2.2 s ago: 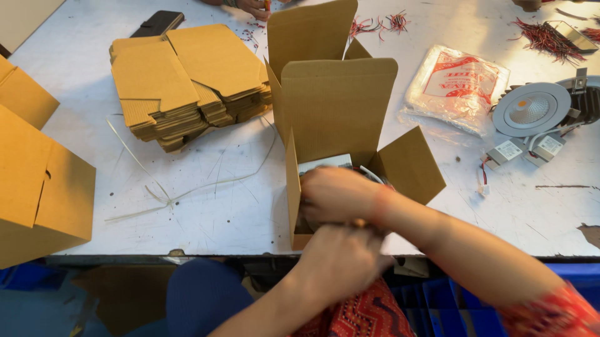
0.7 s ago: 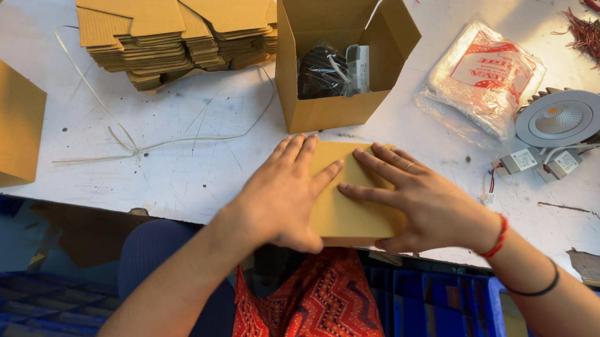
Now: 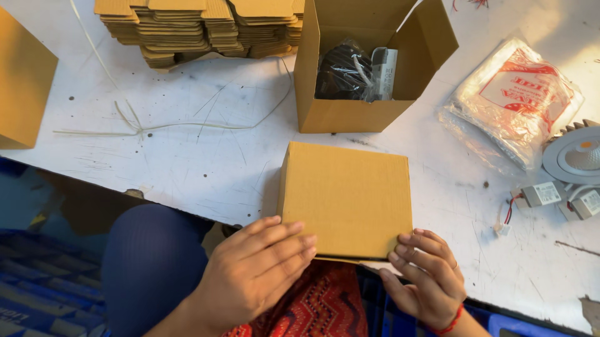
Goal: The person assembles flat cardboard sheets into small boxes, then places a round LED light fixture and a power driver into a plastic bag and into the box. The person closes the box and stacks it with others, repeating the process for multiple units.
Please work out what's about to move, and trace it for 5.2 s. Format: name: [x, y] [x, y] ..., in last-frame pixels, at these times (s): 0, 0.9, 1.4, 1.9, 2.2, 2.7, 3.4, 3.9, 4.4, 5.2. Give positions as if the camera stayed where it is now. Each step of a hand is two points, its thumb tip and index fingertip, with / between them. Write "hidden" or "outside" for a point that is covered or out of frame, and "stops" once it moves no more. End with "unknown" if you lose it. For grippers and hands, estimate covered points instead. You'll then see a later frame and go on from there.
brown cardboard box: [345, 201] [315, 187] outside outside outside hidden hidden hidden hidden hidden
brown cardboard box: [361, 75] [361, 75] [361, 75] [361, 75] [361, 75] [377, 97] [384, 184] [375, 175] [371, 197] [370, 186]
left hand: [310, 265]/[313, 248] [222, 215]/[239, 177] outside outside outside [283, 79]/[280, 62] [357, 106]/[364, 83] [405, 81]/[376, 71] [318, 162]/[332, 157] [331, 226]/[354, 184]
right hand: [382, 263]/[395, 257] [396, 163]/[373, 145] [344, 167]/[345, 165] [338, 173]/[337, 169] [340, 170]/[341, 161] [353, 165]/[366, 144] [404, 172]/[421, 142] [389, 175]/[412, 142] [425, 198]/[408, 178] [397, 244]/[386, 205]

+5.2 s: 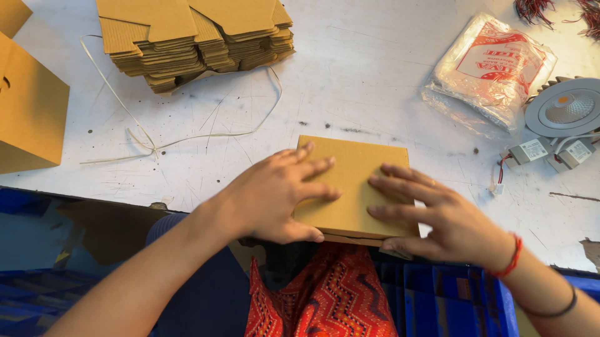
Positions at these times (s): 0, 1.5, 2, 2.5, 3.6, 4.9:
brown cardboard box: [354, 192] outside outside outside hidden hidden
foldable cardboard box blank: [192, 14] [192, 14] [192, 14] [192, 14] outside [358, 122]
left hand: [320, 237]/[339, 191] outside outside outside outside [284, 40]/[292, 12]
right hand: [390, 247]/[373, 209] [343, 149]/[347, 128] [306, 179]/[314, 166] [307, 181]/[314, 169] [320, 177]/[326, 170] [388, 195]/[395, 185]

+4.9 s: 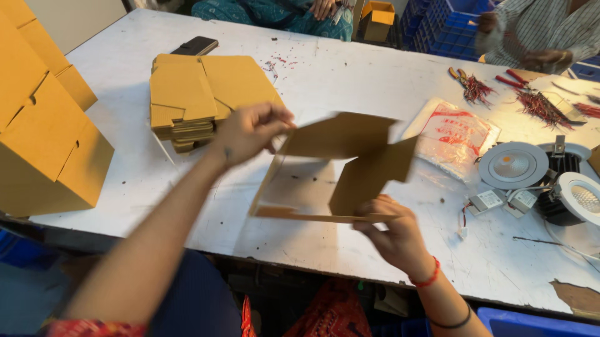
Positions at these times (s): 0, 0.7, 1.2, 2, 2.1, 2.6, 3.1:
foldable cardboard box blank: [333, 173] [382, 176] [362, 160] [335, 186] [339, 187] [322, 189] [334, 196]
left hand: [283, 123]/[288, 108] [331, 169]/[309, 121] [337, 166]/[305, 114] [322, 156]/[308, 120] [333, 154]/[320, 117] [296, 181]/[290, 155] [318, 196]/[298, 156]
right hand: [358, 225]/[363, 218] [447, 192]/[451, 193] [392, 167]/[416, 155] [374, 222]/[377, 190] [380, 221]/[384, 198] [351, 210]/[360, 194] [390, 164]/[371, 161]

